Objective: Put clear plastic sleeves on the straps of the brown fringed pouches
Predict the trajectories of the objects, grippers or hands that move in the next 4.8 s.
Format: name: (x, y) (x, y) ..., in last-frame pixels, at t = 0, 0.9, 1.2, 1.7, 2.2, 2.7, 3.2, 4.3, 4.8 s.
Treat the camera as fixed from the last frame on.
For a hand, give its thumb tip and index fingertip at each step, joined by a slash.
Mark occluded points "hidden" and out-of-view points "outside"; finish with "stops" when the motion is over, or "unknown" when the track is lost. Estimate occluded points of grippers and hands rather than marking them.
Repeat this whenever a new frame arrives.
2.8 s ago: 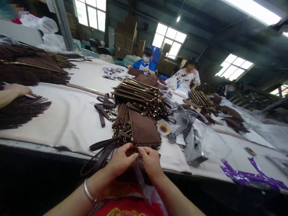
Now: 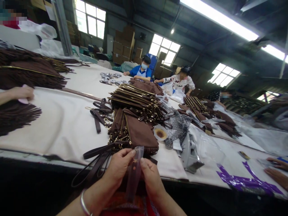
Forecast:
long clear plastic sleeve: (134, 173) (131, 172) (127, 174) (119, 181) (122, 175) (123, 179) (130, 166) stops
brown wrist strap with gold clasp: (134, 174) (130, 174) (126, 176) (118, 182) (122, 175) (122, 180) (130, 166) stops
left hand: (137, 151)/(136, 154) (137, 179)/(135, 184) (122, 198)/(122, 203) (103, 207)/(110, 204) (130, 174)/(126, 181) (133, 166)/(133, 172) (133, 165)/(131, 176) (137, 168)/(136, 168) (131, 164)/(134, 167)
right hand: (141, 158)/(135, 164) (141, 154)/(137, 160) (141, 153)/(136, 158) (136, 157)/(131, 160) (136, 150)/(134, 158) (134, 153)/(135, 164) (134, 154)/(134, 162) (131, 156)/(123, 166) (135, 146)/(128, 158)

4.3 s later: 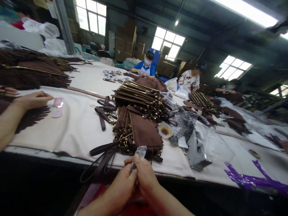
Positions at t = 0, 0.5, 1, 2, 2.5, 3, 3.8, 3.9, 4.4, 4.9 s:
long clear plastic sleeve: (136, 161) (136, 162) (134, 162) hidden hidden (135, 156) (131, 158) (131, 158) (133, 156) (135, 160)
brown wrist strap with gold clasp: (134, 165) (135, 164) (133, 165) hidden hidden (134, 157) hidden hidden hidden hidden
left hand: (143, 166)/(142, 166) (137, 163)/(140, 164) (133, 160)/(135, 168) unknown
right hand: (137, 154)/(129, 163) (141, 144)/(134, 156) (141, 168)/(136, 163) (221, 150)/(219, 149) (213, 155)/(212, 157) (175, 170)/(173, 176) (131, 161)/(131, 168) (130, 162)/(131, 168) (133, 163)/(133, 169) (138, 169)/(137, 159)

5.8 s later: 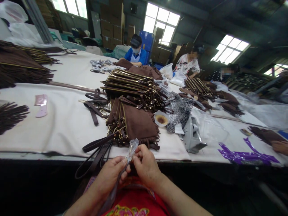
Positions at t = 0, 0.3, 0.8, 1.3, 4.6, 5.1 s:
right hand: (136, 157)/(135, 154) (134, 156)/(133, 153) (127, 157)/(129, 156) (130, 156)/(123, 154) (202, 128)/(204, 127) (212, 126)/(211, 128)

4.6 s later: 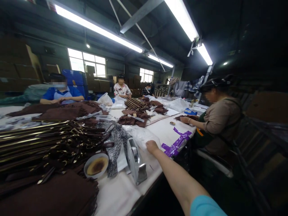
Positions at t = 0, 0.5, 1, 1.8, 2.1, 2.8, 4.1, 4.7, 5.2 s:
right hand: (144, 146)/(146, 143) (147, 141)/(148, 142) outside outside outside outside outside outside outside

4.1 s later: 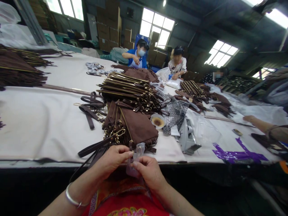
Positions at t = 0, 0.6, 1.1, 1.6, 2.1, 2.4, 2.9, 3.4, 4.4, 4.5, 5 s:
short clear plastic sleeve: (132, 166) (127, 158) (125, 154) (125, 146) (127, 145) (126, 148) (119, 150) (126, 148) (119, 155) stops
brown zipper pull tab: (130, 150) hidden hidden hidden hidden hidden (113, 155) (114, 155) stops
left hand: (134, 152)/(131, 158) (126, 151)/(125, 157) (129, 143)/(128, 152) (129, 146)/(127, 151) (125, 146)/(128, 149) (125, 147)/(127, 153) (107, 169)/(111, 163) (127, 148)/(126, 154) (118, 156)/(118, 162) (118, 159)/(120, 162) (114, 162)/(118, 158)
right hand: (133, 163)/(133, 167) (131, 153)/(130, 161) (129, 149)/(129, 156) (130, 147)/(128, 147) (130, 144)/(128, 143) (129, 146)/(130, 147) (128, 145)/(130, 147) (128, 147)/(129, 147) (128, 147)/(126, 150) stops

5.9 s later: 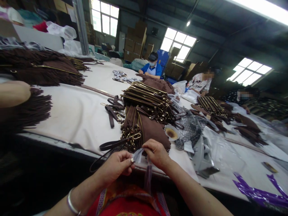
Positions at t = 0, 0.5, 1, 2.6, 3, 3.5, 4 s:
brown zipper pull tab: (136, 156) (135, 157) hidden hidden (140, 159) (140, 159) (142, 153)
left hand: (136, 159)/(134, 162) (133, 162)/(130, 167) (142, 154)/(141, 155) unknown
right hand: (145, 148)/(142, 150) (144, 152)/(139, 152) (144, 151)/(141, 152) (174, 165)/(168, 161) (159, 161)/(153, 157) (145, 154)/(146, 152) (146, 153)/(146, 156)

